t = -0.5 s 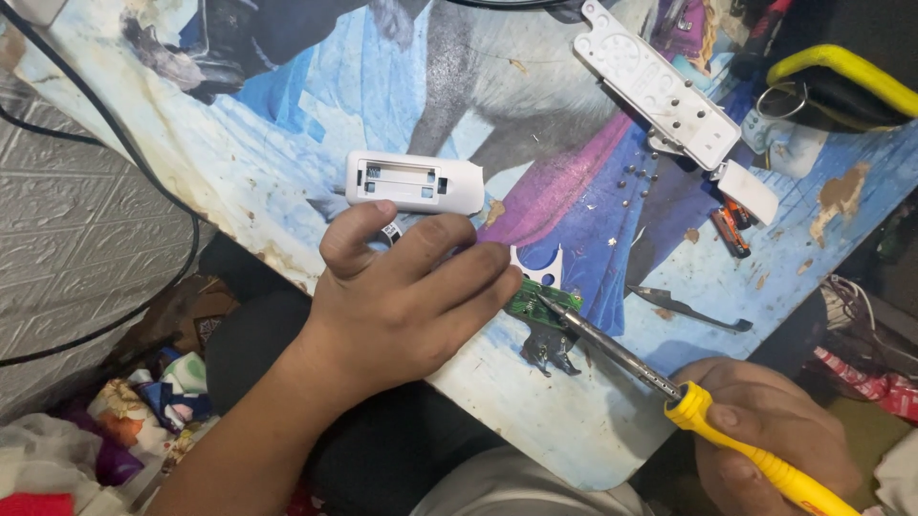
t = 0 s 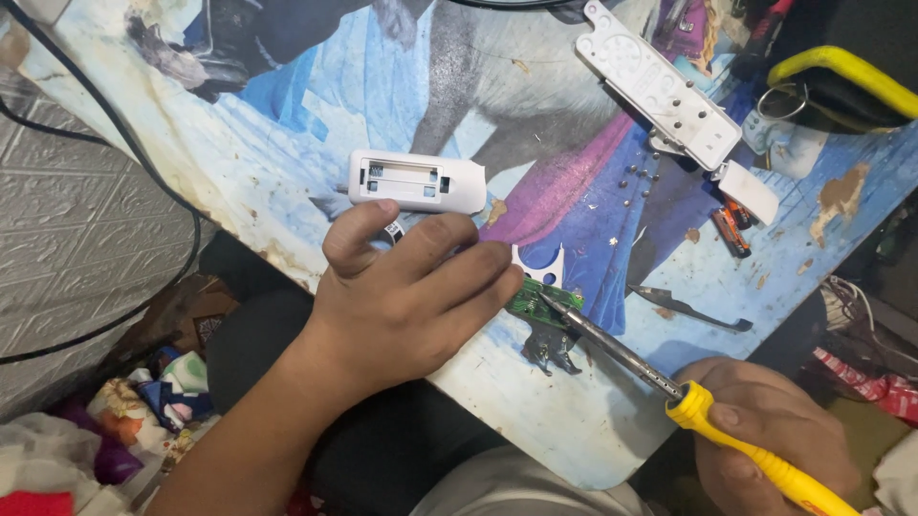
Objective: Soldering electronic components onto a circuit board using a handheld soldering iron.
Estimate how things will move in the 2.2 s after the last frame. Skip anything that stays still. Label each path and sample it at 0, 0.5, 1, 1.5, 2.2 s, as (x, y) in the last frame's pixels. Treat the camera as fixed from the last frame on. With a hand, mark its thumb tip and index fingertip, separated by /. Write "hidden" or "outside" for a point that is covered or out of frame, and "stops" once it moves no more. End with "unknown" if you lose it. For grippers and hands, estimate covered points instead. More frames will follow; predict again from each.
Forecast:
yellow-handled soldering iron: (691, 407) (702, 409) (702, 409) (706, 410) (725, 409)
left hand: (511, 252)/(486, 293) (511, 254)/(487, 292) (506, 258)/(497, 288) (528, 254)/(509, 291) (537, 269)/(509, 287)
right hand: (739, 444)/(720, 411) (748, 442)/(730, 413) (746, 450)/(730, 399) (752, 447)/(732, 413) (771, 458)/(758, 410)

